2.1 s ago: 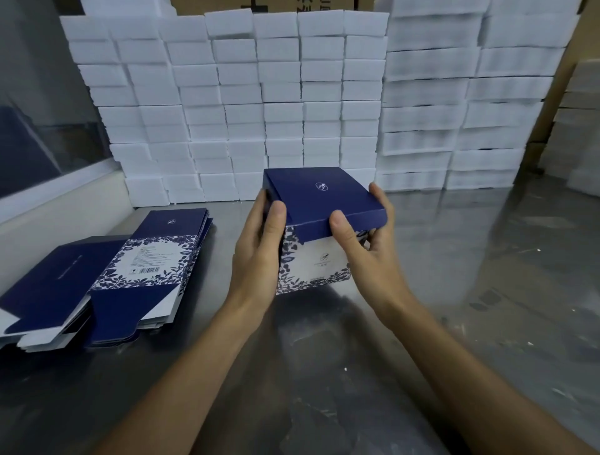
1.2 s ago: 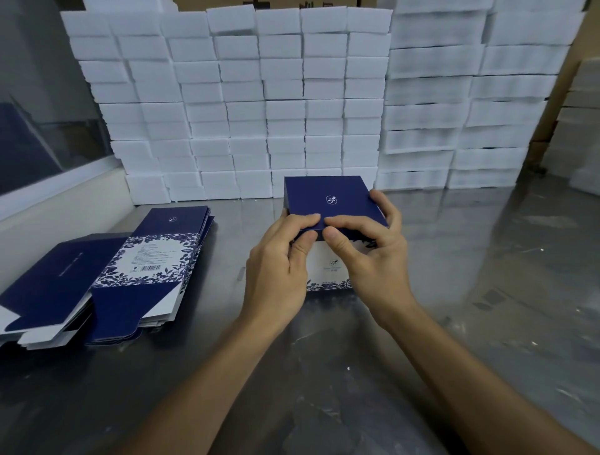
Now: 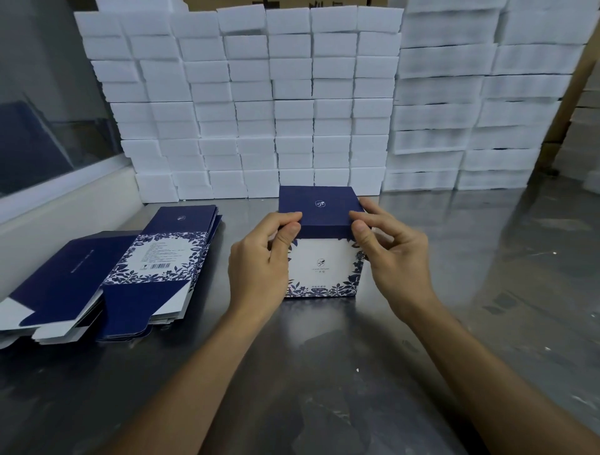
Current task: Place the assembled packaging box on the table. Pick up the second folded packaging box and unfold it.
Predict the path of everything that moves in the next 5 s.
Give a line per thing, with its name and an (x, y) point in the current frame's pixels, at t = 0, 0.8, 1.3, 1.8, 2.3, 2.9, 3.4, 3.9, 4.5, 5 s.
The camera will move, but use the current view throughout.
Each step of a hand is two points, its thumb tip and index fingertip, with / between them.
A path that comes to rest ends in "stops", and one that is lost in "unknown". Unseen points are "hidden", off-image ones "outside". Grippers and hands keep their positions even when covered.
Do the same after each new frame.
navy floral packaging box: (322, 242) (337, 192) (350, 192) (363, 176) (359, 172) (366, 177) stops
navy floral packaging box: (117, 266) (117, 266) (117, 266) (117, 266) (117, 266) (117, 266) (117, 266) (118, 266) (155, 239) (276, 249)
left hand: (292, 220)/(301, 212) (296, 265)/(298, 226) (310, 273)/(327, 232) (291, 257)/(300, 252) (295, 252)/(303, 254) (292, 256)/(299, 260) (217, 266)/(181, 248) (186, 243)/(175, 260) (207, 228)/(222, 232) (326, 289)/(326, 291)
right hand: (354, 226)/(352, 209) (314, 271)/(379, 216) (317, 239)/(404, 205) (337, 205)/(405, 187) (336, 197)/(398, 189) (347, 242)/(353, 237) (349, 263)/(349, 270) (348, 259)/(348, 269) (341, 255)/(341, 261) (328, 254)/(333, 263)

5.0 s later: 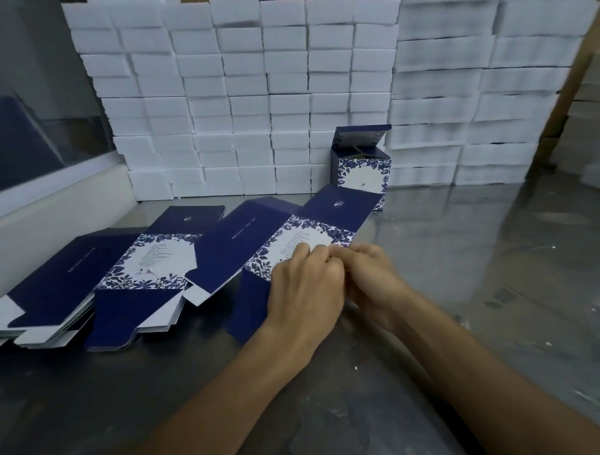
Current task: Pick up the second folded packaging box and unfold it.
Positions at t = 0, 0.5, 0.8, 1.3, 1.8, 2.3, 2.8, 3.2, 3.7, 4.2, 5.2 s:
navy floral packaging box: (272, 246) (319, 269) (325, 269) (320, 249) (308, 239) (313, 224) (293, 210) (317, 219) (316, 209) (320, 200) (314, 206)
left hand: (323, 286)/(323, 287) (279, 275)/(263, 238) (278, 314)/(283, 243) (282, 240)/(280, 264) (260, 210)/(257, 247) (255, 200)/(261, 238) (234, 194)/(247, 224) (268, 208)/(273, 227) (281, 224)/(270, 266) (296, 227)/(295, 262) (286, 228)/(272, 266)
right hand: (325, 250)/(331, 259) (378, 244)/(366, 243) (383, 245)/(377, 244) (397, 203)/(349, 234) (331, 238)/(364, 183) (388, 201)/(409, 177) (344, 260)/(338, 202) (345, 229)/(355, 216) (344, 231)/(369, 201) (311, 244)/(311, 276) (348, 224)/(343, 256)

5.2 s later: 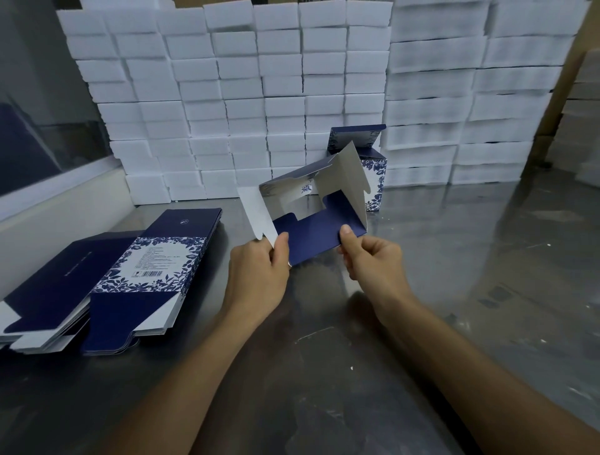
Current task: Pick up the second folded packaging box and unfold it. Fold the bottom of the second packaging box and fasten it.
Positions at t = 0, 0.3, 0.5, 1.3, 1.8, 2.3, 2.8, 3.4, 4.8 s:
navy floral packaging box: (310, 207) (311, 208) (306, 213) (297, 229) (306, 238) (291, 228) (289, 223) (286, 219) (314, 243)
left hand: (281, 230)/(268, 268) (283, 233)/(270, 273) (279, 232)/(260, 272) (258, 194)/(266, 204) (285, 206)/(284, 205) (252, 192)/(253, 194) (242, 187)/(247, 193) (240, 187)/(248, 192) (273, 212)/(259, 241)
right hand: (343, 225)/(338, 257) (349, 228)/(345, 257) (348, 221)/(370, 215) (344, 205)/(322, 207) (351, 213)/(348, 215) (336, 226)/(334, 225) (340, 223)/(336, 224) (342, 218)/(343, 215) (345, 196)/(335, 213)

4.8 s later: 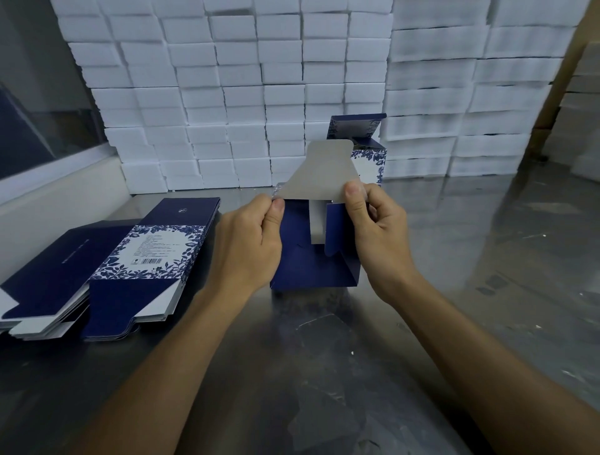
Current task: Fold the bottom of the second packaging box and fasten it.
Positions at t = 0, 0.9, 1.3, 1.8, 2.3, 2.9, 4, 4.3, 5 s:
navy floral packaging box: (316, 230) (341, 212) (342, 210) (320, 227) (317, 233) (319, 231) (324, 220) (309, 203) (312, 221)
left hand: (275, 198)/(261, 228) (301, 219)/(278, 246) (303, 214)/(281, 244) (290, 213)/(266, 238) (293, 196)/(286, 176) (300, 208)/(306, 200) (303, 209)/(283, 192) (295, 210)/(278, 183) (303, 218)/(267, 201)
right hand: (347, 183)/(337, 200) (395, 168)/(370, 192) (397, 171)/(374, 182) (361, 179)/(343, 181) (347, 197)/(338, 187) (315, 210)/(322, 201) (370, 176)/(375, 181) (327, 214)/(348, 171) (326, 222)/(360, 193)

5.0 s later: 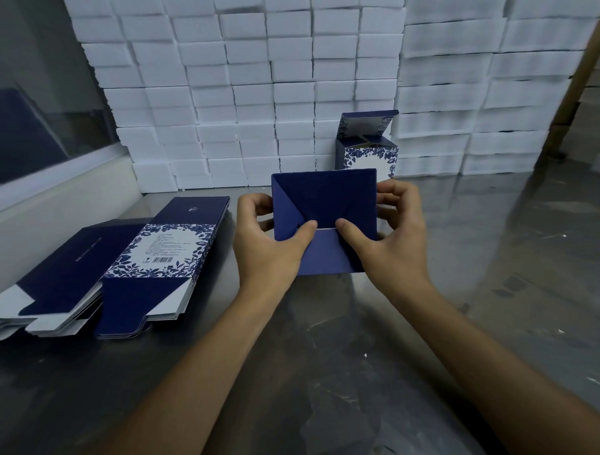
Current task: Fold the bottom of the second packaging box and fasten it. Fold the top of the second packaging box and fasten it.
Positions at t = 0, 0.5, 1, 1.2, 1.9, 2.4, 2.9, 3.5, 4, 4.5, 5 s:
navy floral packaging box: (324, 220) (325, 203) (330, 185) (337, 191) (315, 191) (322, 204) (328, 211) (310, 192) (317, 197) (319, 201) (321, 207)
left hand: (315, 217)/(279, 199) (295, 198)/(299, 202) (321, 221)/(326, 207) (288, 194)/(271, 191) (288, 205)/(301, 211) (303, 213)/(283, 197) (331, 225)/(279, 179) (340, 245)/(259, 179) (342, 248)/(265, 176) (338, 253)/(269, 174) (337, 255)/(273, 174)
right hand: (338, 221)/(374, 192) (346, 199)/(369, 171) (352, 196)/(377, 199) (386, 180)/(372, 196) (364, 203)/(357, 213) (357, 193)/(366, 188) (367, 189)/(369, 181) (347, 199)/(336, 217) (337, 209)/(353, 251) (352, 207)/(369, 244) (359, 210)/(372, 243)

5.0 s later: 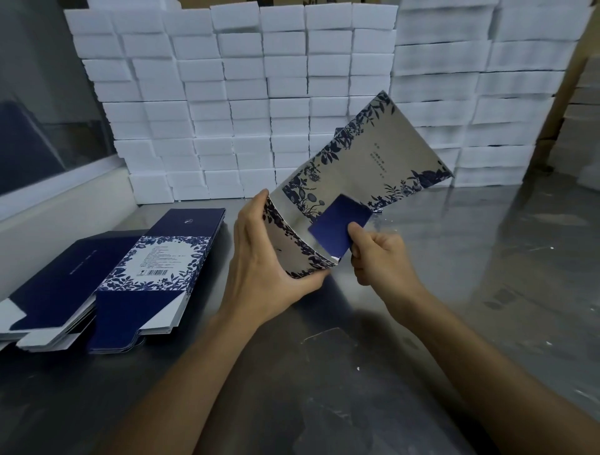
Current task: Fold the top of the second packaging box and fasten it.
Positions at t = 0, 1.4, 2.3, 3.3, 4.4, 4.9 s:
navy floral packaging box: (314, 220) (318, 217) (308, 216) (321, 220) (334, 240) (335, 239)
left hand: (331, 268)/(267, 189) (285, 185)/(285, 219) (280, 206)/(263, 180) (279, 220)/(292, 235) (276, 218)/(268, 202) (285, 216)/(292, 201)
right hand: (351, 223)/(364, 256) (353, 214)/(343, 205) (340, 217)/(340, 192) (354, 212)/(351, 186) (389, 197)/(387, 200) (388, 187)/(356, 203)

